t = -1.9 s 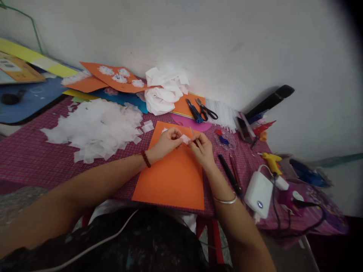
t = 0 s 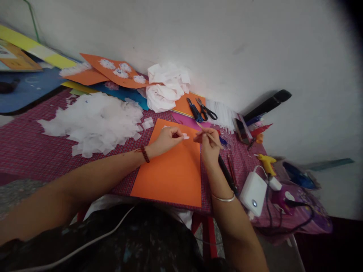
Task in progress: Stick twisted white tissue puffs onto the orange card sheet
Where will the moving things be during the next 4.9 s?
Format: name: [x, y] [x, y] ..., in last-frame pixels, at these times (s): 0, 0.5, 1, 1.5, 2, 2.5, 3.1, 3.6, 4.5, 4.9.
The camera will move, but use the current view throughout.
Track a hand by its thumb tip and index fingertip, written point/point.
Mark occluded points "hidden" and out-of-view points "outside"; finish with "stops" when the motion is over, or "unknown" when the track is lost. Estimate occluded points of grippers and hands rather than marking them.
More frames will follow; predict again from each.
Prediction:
thin wooden stick tool: [207, 135] [216, 132] [211, 131] [206, 131] [204, 130] [202, 131] [200, 131] [206, 133] [209, 131] [205, 131]
small white tissue piece: [185, 136] [190, 128] [189, 138] stops
left hand: [184, 137]/[180, 140] [187, 129]/[184, 131] [183, 139]/[182, 142] stops
right hand: [204, 133]/[203, 132] [215, 129]/[210, 128] [207, 130]/[202, 132] [204, 130]/[200, 132] [201, 131]/[197, 132] [199, 132]/[196, 133] [196, 133]/[194, 136] [202, 131]/[200, 135] [205, 130]/[201, 133] [202, 130]/[199, 133]

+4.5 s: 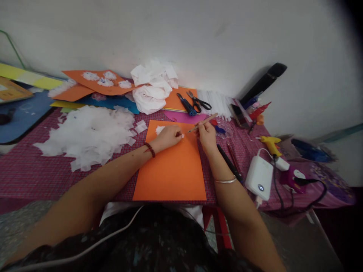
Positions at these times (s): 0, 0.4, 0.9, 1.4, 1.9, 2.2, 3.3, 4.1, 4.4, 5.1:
left hand: [179, 135]/[178, 138] [179, 135]/[178, 138] [179, 135]/[178, 138] [177, 133]/[180, 136] [175, 133]/[180, 137] [176, 132]/[183, 132] [151, 101]/[158, 99] unknown

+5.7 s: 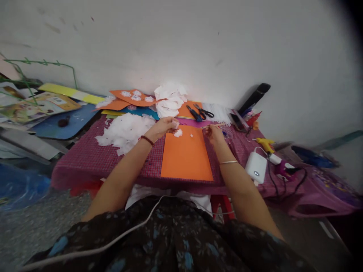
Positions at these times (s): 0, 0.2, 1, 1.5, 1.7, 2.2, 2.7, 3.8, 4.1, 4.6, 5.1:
thin wooden stick tool: [214, 126] [210, 126] [209, 131] [208, 133] [208, 132] [205, 130] [212, 132] stops
small white tissue piece: [176, 123] [165, 125] [166, 124] [167, 125] [168, 125] [161, 124] [165, 127] [169, 126] stops
left hand: [177, 126]/[177, 125] [167, 126]/[165, 124] [167, 123]/[164, 122] [168, 125]/[165, 123] [169, 126]/[165, 124] [163, 124]/[160, 123] [170, 127]/[165, 127] [172, 126]/[168, 126] [169, 126]/[167, 124] [169, 126]/[165, 127] [169, 131]/[168, 128]
right hand: [208, 124]/[208, 126] [207, 125]/[208, 126] [203, 128]/[204, 129] [203, 129]/[203, 130] [203, 129]/[203, 130] [201, 130]/[202, 130] [208, 129]/[204, 128] [203, 127]/[202, 129] stops

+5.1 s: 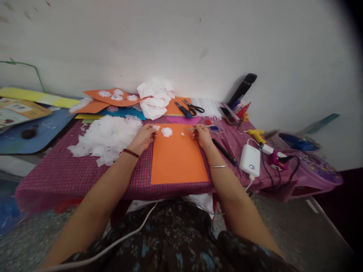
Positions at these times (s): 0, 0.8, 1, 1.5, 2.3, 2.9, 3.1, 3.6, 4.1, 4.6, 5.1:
small white tissue piece: [156, 128] [188, 95] [190, 104] [193, 117] [187, 135] [186, 135] [186, 135] stops
left hand: [157, 131]/[155, 128] [187, 97]/[184, 97] [190, 105]/[187, 103] [191, 117]/[189, 115] [184, 132]/[183, 133] [183, 132]/[181, 133] [183, 132]/[181, 133] [183, 131]/[182, 134] [182, 128]/[181, 132] [183, 135]/[183, 136] [182, 133]/[180, 135]

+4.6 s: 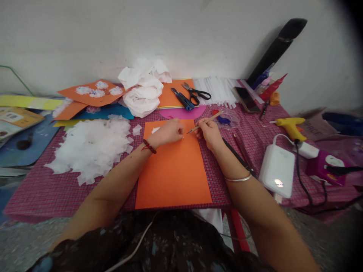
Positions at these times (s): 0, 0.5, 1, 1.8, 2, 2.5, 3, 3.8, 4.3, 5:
thin wooden stick tool: [204, 122] [200, 124] [196, 124] [203, 123] [197, 125] [200, 125] [200, 126] [204, 122] [201, 125] [202, 125]
left hand: [180, 135]/[180, 137] [178, 134]/[176, 136] [177, 130]/[175, 135] [155, 115]/[145, 120] [165, 114]/[155, 119] [161, 117]/[158, 119] [167, 110]/[156, 111] [143, 104]/[145, 109] [128, 129]/[126, 133] [128, 133]/[128, 135]
right hand: [197, 121]/[198, 125] [191, 123]/[193, 127] [187, 124]/[189, 128] [194, 123]/[197, 125] [189, 126]/[192, 128] [190, 125]/[193, 128] [190, 125]/[193, 128] [194, 123]/[197, 125] stops

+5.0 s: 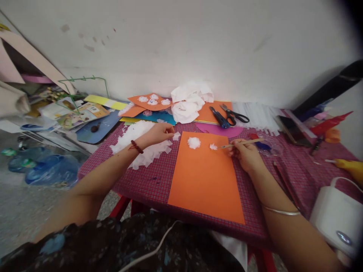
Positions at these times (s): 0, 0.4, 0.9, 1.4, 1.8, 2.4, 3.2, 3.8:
thin wooden stick tool: [241, 144] [242, 143] [239, 142] [242, 143] [242, 143] [236, 145] [240, 142] [229, 146]
small white tissue piece: [176, 136] [176, 136] [176, 136] [177, 135] [182, 134] [209, 139] [214, 146] [214, 146]
left hand: [174, 136]/[172, 137] [171, 135]/[171, 138] [172, 134]/[173, 134] [175, 137]/[173, 137] [181, 139]/[183, 132] [207, 140]/[206, 141] [215, 148]/[210, 150] [212, 147]/[211, 151]
right hand: [232, 142]/[234, 144] [232, 142]/[234, 144] [231, 141]/[234, 144] [231, 141]/[233, 144] [232, 141]/[234, 144] [226, 143]/[227, 145] [231, 139]/[231, 143] [220, 146]/[216, 149]

